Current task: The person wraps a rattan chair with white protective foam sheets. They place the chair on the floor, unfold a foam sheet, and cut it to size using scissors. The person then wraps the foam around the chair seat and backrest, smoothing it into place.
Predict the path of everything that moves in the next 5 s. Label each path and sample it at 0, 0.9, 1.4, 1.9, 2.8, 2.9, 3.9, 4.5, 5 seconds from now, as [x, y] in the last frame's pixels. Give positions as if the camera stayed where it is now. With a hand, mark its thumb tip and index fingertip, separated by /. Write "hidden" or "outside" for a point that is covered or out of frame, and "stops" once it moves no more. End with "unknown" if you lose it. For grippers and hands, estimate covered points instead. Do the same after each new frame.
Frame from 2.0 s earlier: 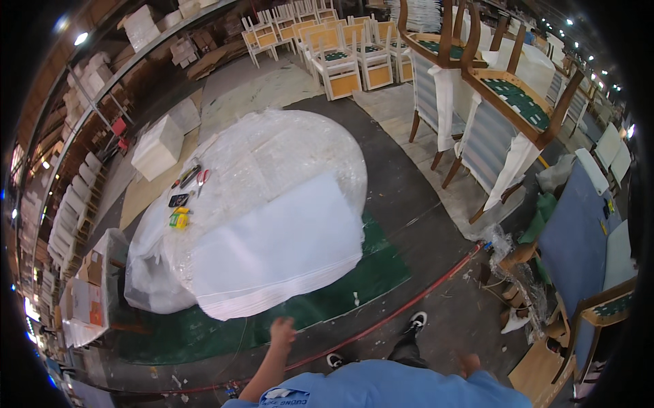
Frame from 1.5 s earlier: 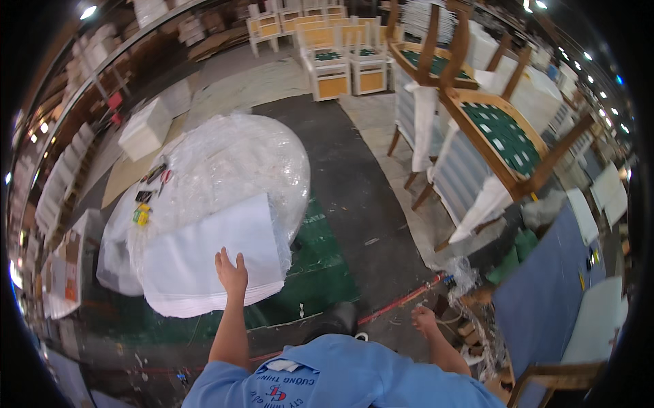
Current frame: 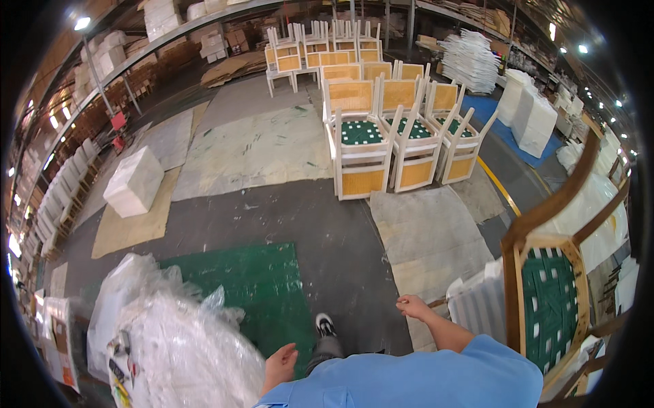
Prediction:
white chair with rattan backrest: [361, 151] [361, 151] [361, 151] [360, 145] [337, 119] [333, 120] [241, 144] [242, 156] [250, 156]
left hand: [296, 354]/[293, 346] [332, 170]/[333, 168] [336, 140]/[329, 133] [349, 137]/[342, 132] [286, 90]/[278, 88] [281, 87]/[271, 85] [214, 90]/[212, 95] [222, 92]/[219, 96] [236, 103]/[229, 107]
right hand: [395, 304]/[395, 301] [409, 211]/[410, 213] [394, 142]/[407, 140] [393, 137]/[400, 135] [354, 75]/[357, 73] [349, 72]/[352, 70] [280, 96]/[282, 98] [277, 138]/[283, 143] [270, 140]/[271, 145]

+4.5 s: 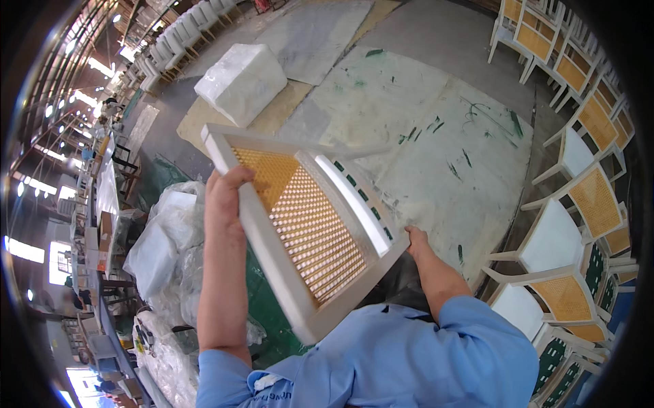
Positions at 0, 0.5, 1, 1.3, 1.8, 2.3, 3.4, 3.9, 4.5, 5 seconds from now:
white chair with rattan backrest: [322, 219] [346, 205] [378, 160] [376, 156] [381, 159] stops
left hand: [252, 173]/[251, 162] [353, 117]/[335, 109] [396, 87]/[369, 89] [409, 103]/[381, 99] [384, 374]/[387, 377] [350, 367]/[349, 368] outside outside outside [198, 389]/[198, 380]
right hand: [402, 228]/[408, 232] [398, 200]/[393, 207] [438, 117]/[433, 121] [436, 117]/[434, 105] [437, 112]/[438, 106] [329, 193]/[314, 178] outside outside [234, 400]/[237, 395] [278, 365]/[286, 360]

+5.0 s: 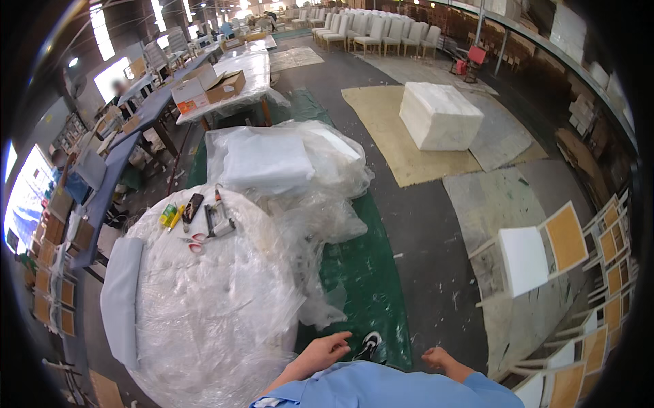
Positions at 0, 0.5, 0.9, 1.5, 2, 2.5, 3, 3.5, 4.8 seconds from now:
white foam sheet: [333, 142] [333, 142] [333, 142] [325, 138] [320, 140] [307, 116] [332, 81] [381, 104] [494, 223]
left hand: [339, 350]/[338, 337] [350, 247]/[346, 241] [316, 186]/[311, 185] [328, 191]/[324, 202] [339, 173]/[337, 185] [333, 176]/[329, 187] [304, 169]/[298, 172] [351, 99]/[363, 95] [477, 165]/[486, 172]
right hand: [412, 358]/[415, 357] [406, 271]/[407, 271] [398, 203]/[399, 206] [354, 158]/[356, 161] [342, 152]/[346, 150] [309, 131]/[303, 128] [351, 74]/[341, 70] [406, 126]/[395, 115] [501, 289]/[502, 290]

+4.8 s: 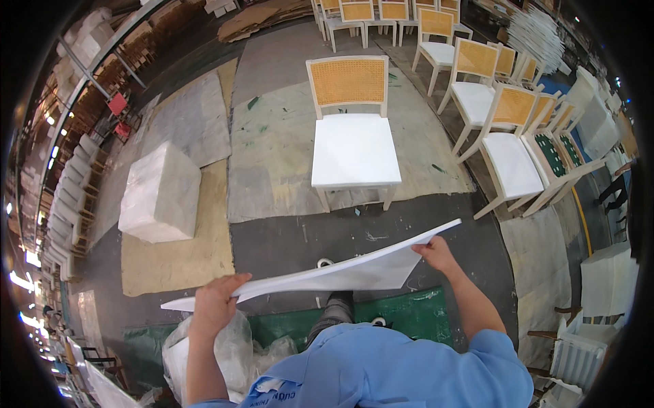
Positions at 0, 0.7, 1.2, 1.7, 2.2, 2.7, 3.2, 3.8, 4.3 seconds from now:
white foam sheet: [332, 275] [333, 109] [320, 98] [331, 116] [343, 112] [351, 132] [342, 154] [334, 18] [352, 101]
left hand: [234, 294]/[246, 277] [294, 150]/[304, 148] [320, 143]/[323, 132] [319, 150]/[317, 136] [318, 149]/[321, 137] [316, 142]/[324, 143] [296, 170]/[310, 171] [297, 72]/[302, 66] [283, 156]/[275, 149]
right hand: [413, 246]/[411, 239] [433, 170]/[427, 172] [325, 128]/[325, 119] [330, 133]/[332, 124] [361, 134]/[365, 125] [387, 131]/[390, 130] [415, 202]/[411, 200] [413, 101]/[417, 102] [404, 119]/[407, 120]

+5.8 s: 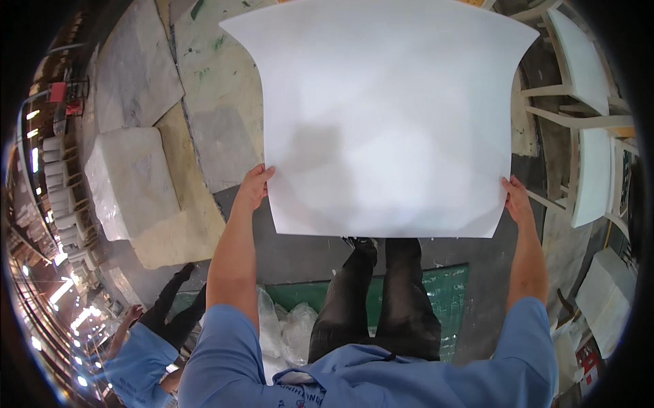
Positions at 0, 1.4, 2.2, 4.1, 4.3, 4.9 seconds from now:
white foam sheet: [383, 122] [385, 132] [388, 120] [392, 127] [386, 142] [383, 152]
left hand: [274, 166]/[277, 167] [282, 208]/[278, 201] [342, 210]/[345, 183] [291, 127]/[277, 105] [276, 184]/[274, 184] [277, 208]/[279, 205]
right hand: [498, 174]/[494, 173] [489, 216]/[497, 208] [407, 213]/[405, 180] [488, 148]/[501, 132] [492, 224]/[492, 220] [472, 233]/[471, 224]

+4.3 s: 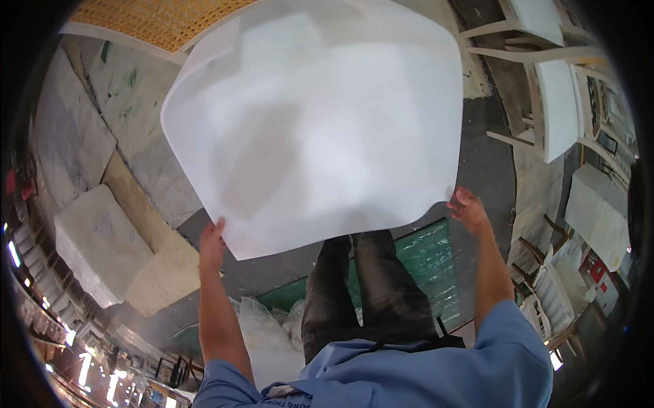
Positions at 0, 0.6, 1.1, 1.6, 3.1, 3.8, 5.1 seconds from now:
white foam sheet: [322, 133] [320, 147] [322, 153] [318, 136] [295, 118] [299, 117] [319, 124]
left hand: [227, 213]/[226, 210] [235, 237]/[237, 231] [224, 254]/[224, 243] [241, 241]/[242, 235] [319, 194]/[326, 176] [327, 196]/[336, 183] [236, 140]/[249, 135]
right hand: [464, 186]/[463, 179] [443, 202]/[440, 192] [456, 214]/[457, 200] [437, 204]/[438, 196] [266, 9]/outside outside [401, 71]/[383, 85]

